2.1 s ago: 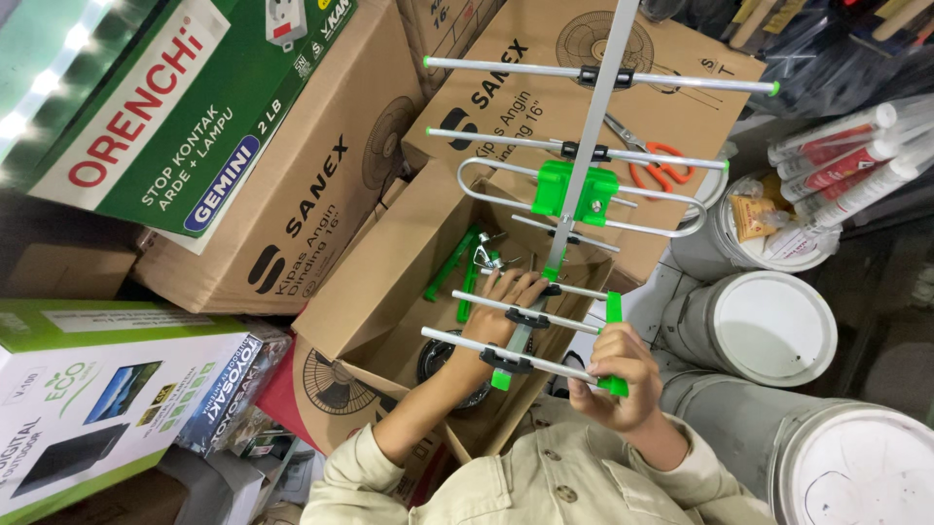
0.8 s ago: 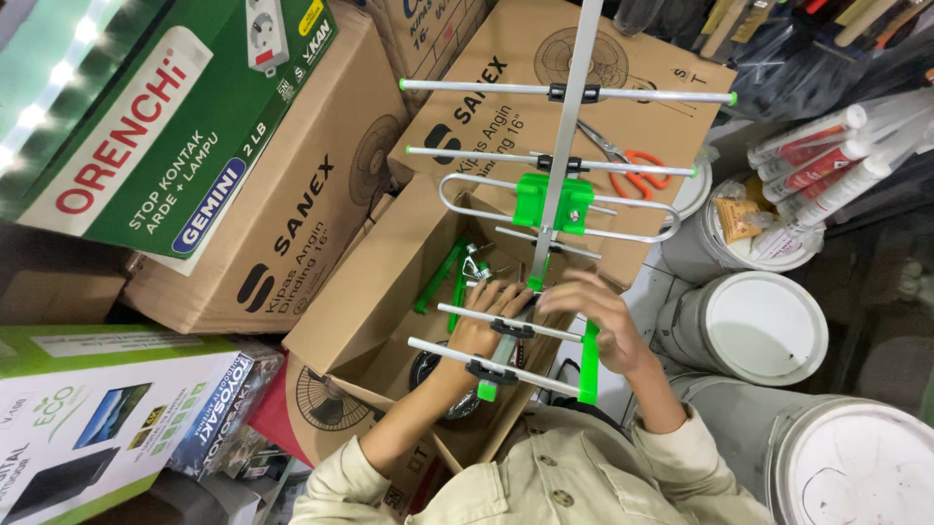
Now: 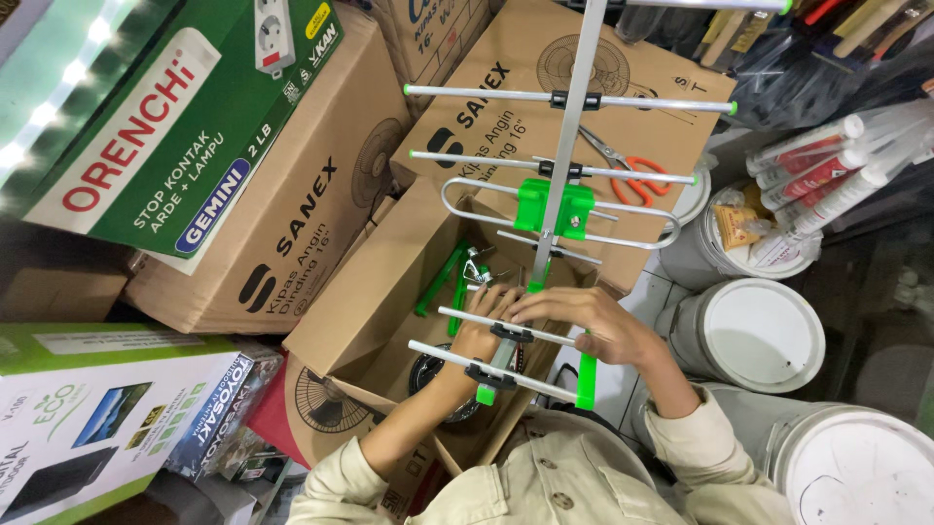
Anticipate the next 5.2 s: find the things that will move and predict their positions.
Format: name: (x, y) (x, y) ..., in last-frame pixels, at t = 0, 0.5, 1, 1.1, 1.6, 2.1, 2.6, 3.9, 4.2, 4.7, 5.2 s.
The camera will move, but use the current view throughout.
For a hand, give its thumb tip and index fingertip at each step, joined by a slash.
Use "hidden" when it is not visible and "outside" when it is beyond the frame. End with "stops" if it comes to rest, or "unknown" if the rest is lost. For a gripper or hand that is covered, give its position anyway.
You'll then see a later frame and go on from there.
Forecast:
left hand: (519, 337)/(524, 312) (517, 337)/(525, 302) (519, 339)/(526, 305) (520, 339)/(526, 304) (517, 333)/(525, 293) (517, 329)/(527, 295) (518, 328)/(526, 293) (523, 329)/(531, 290) (519, 327)/(529, 291) (520, 332)/(532, 294) (521, 333)/(535, 295)
right hand: (579, 342)/(518, 316) (585, 384)/(503, 338) (591, 376)/(506, 342) (591, 377)/(505, 341) (587, 373)/(501, 340) (577, 370)/(506, 342) (600, 350)/(510, 334) (631, 293)/(555, 307) (630, 301)/(555, 302) (641, 330)/(554, 310) (683, 343)/(581, 311)

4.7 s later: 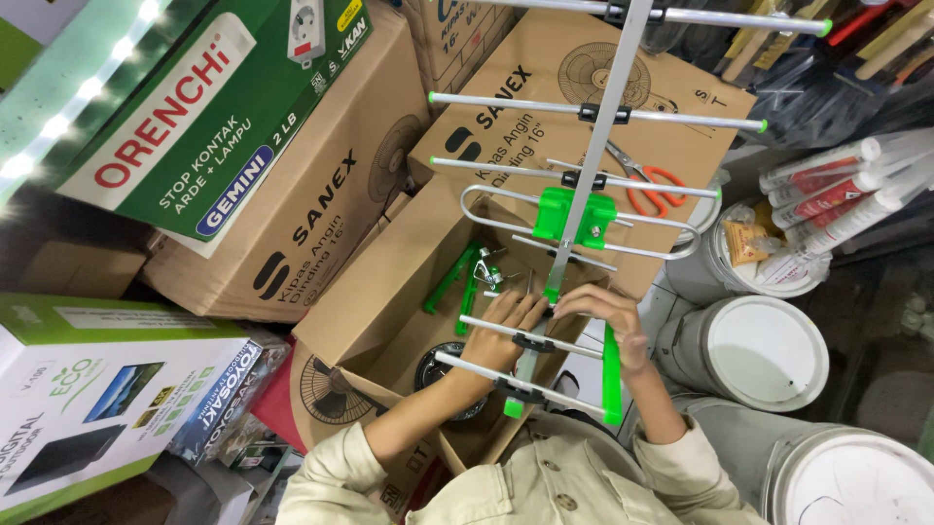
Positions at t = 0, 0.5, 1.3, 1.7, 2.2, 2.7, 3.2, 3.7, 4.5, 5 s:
silver TV antenna with green fittings: (575, 217) (576, 220) (576, 219) (571, 219) (569, 214) (566, 217) (573, 218) (579, 223) (580, 236) (586, 238)
green plastic end strip: hidden hidden hidden hidden hidden hidden (494, 318) hidden hidden (403, 329)
left hand: (527, 336)/(542, 298) (528, 337)/(545, 300) (528, 335)/(542, 298) (529, 338)/(538, 300) (512, 331)/(529, 294) (516, 329)/(529, 294) (449, 329)/(444, 334) (505, 327)/(501, 308) (491, 321)/(487, 300) (408, 340)/(416, 315)
right hand: (651, 339)/(563, 316) (692, 354)/(590, 318) (654, 368)/(562, 320) (609, 350)/(566, 321) (553, 386)/(540, 349) (538, 393)/(525, 362) (560, 403)/(543, 371) (588, 424)/(579, 389) (611, 430)/(592, 389) (623, 452)/(602, 406)

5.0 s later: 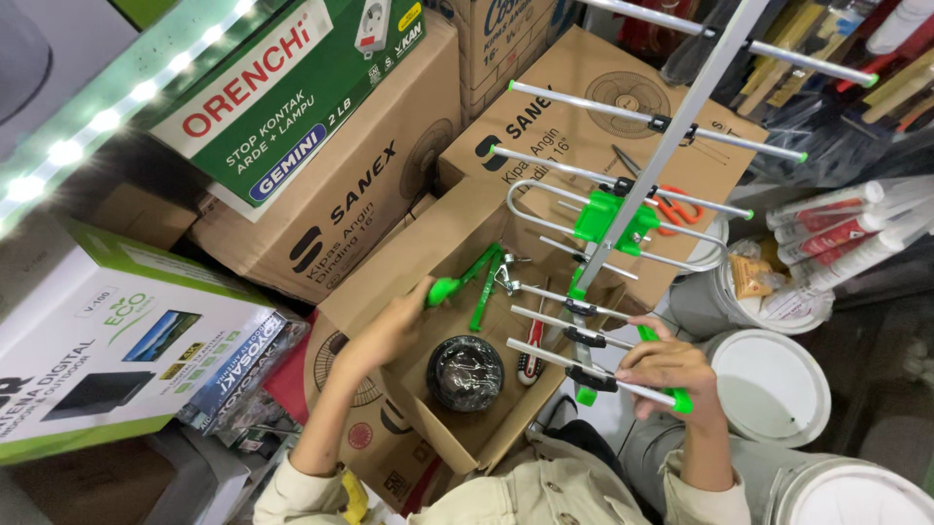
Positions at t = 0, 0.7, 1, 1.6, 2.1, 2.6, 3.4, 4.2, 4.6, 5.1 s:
silver TV antenna with green fittings: (616, 222) (598, 216) (584, 217) (585, 214) (584, 212) (583, 214) (585, 214) (588, 212) (591, 214) (597, 210)
green plastic end strip: (442, 290) (465, 303) (478, 315) (478, 315) (456, 316) (464, 310) (474, 320) (470, 330) (479, 329) (485, 321)
left hand: (435, 315)/(445, 292) (474, 315)/(496, 287) (475, 334)/(514, 299) (485, 337)/(515, 305) (473, 332)/(491, 314) (482, 333)/(489, 335) (489, 343)/(486, 352) (481, 356)/(508, 304) (492, 341)/(496, 315) (492, 336)/(484, 328)
right hand: (640, 420)/(621, 378) (608, 398)/(594, 382) (597, 403)/(580, 377) (602, 425)/(579, 371) (588, 417)/(575, 368) (571, 417)/(570, 365) (637, 385)/(605, 340) (590, 417)/(590, 378) (583, 401)/(600, 381) (596, 401)/(614, 385)

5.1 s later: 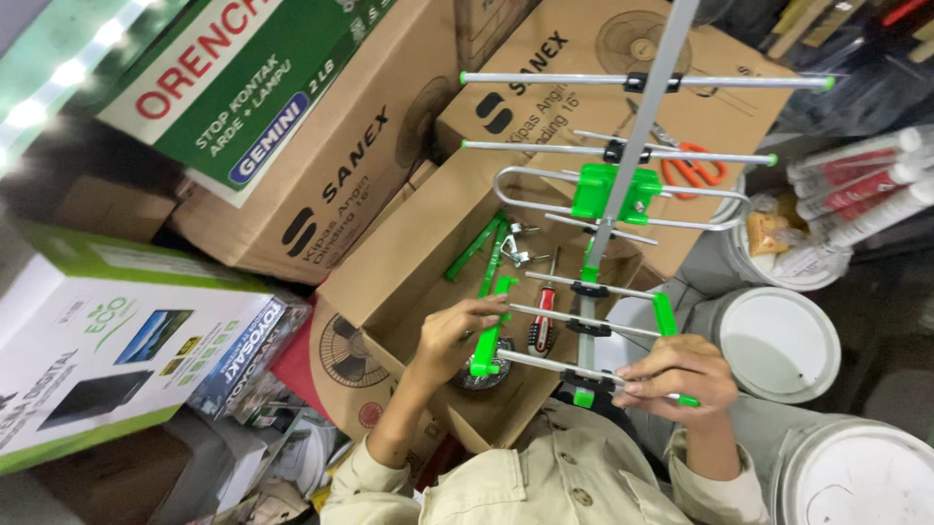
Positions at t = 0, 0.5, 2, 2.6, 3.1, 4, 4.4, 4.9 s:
green plastic end strip: (493, 327) (496, 310) (499, 314) (498, 312) (500, 313) (502, 313) (505, 314) (502, 304)
left hand: (500, 330)/(491, 323) (495, 319)/(494, 306) (498, 324)/(500, 312) (497, 318)/(498, 309) (498, 321)/(500, 309) (488, 328)/(517, 311) (491, 333)/(524, 311) (490, 303)/(521, 239)
right hand: (613, 403)/(634, 387) (614, 402)/(632, 387) (619, 401)/(640, 385) (617, 398)/(637, 385) (622, 397)/(641, 384) (624, 391)/(645, 379) (620, 383)/(642, 379) (608, 378)/(626, 373)

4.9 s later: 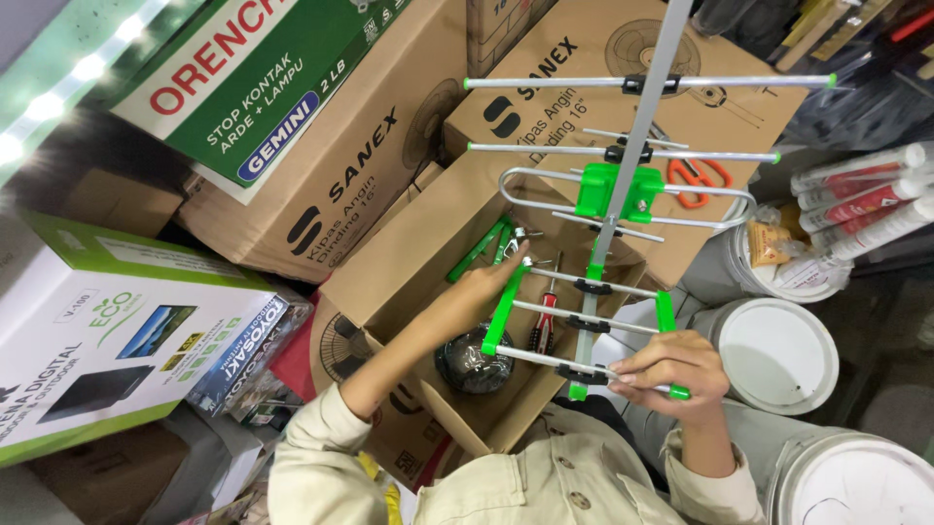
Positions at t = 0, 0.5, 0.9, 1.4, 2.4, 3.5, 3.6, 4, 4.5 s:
left hand: (493, 305)/(526, 242) (509, 291)/(531, 253) (507, 295)/(535, 249) (504, 301)/(519, 246) (514, 263)/(543, 227) (514, 254)/(524, 245) (511, 253)/(522, 243) (512, 251)/(523, 247) (503, 243)/(523, 235)
right hand: (610, 381)/(629, 377) (607, 381)/(626, 374) (605, 385)/(626, 379) (593, 391)/(614, 383) (686, 321)/(614, 268) (702, 259)/(646, 242) (710, 264)/(653, 245) (695, 268)/(642, 246) (688, 236)/(627, 229)

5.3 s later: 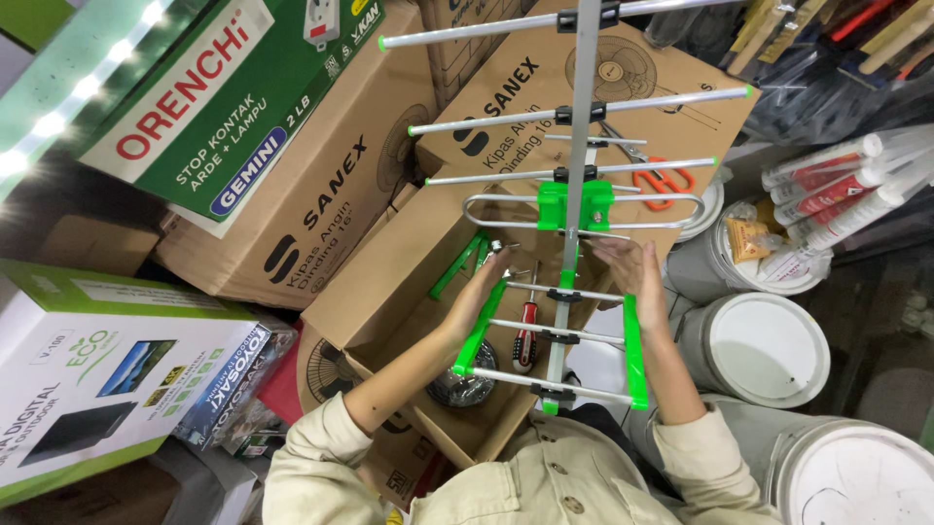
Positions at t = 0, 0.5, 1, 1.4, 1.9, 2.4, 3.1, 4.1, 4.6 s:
silver TV antenna with green fittings: (574, 206) (574, 207) (571, 209) (569, 208) (569, 214) (567, 218) (543, 238) (501, 323) (504, 313)
green plastic end strip: (480, 325) (476, 327) (471, 326) (473, 327) (471, 333) (465, 330) (419, 306) (373, 394) (395, 380)
left hand: (490, 259)/(508, 250) (472, 291)/(494, 277) (464, 289)/(486, 277) (463, 289)/(485, 278) (465, 297)/(485, 283) (483, 302)/(487, 269) (553, 156)/(520, 121) (473, 206)/(471, 190) (464, 215)/(461, 205)
right hand: (654, 242)/(606, 243) (667, 302)/(596, 286) (653, 313)/(580, 296) (659, 337)/(580, 307) (661, 358)/(577, 324) (687, 268)/(711, 235) (598, 269)/(589, 251) (552, 360)/(534, 343) (617, 207)/(614, 180)

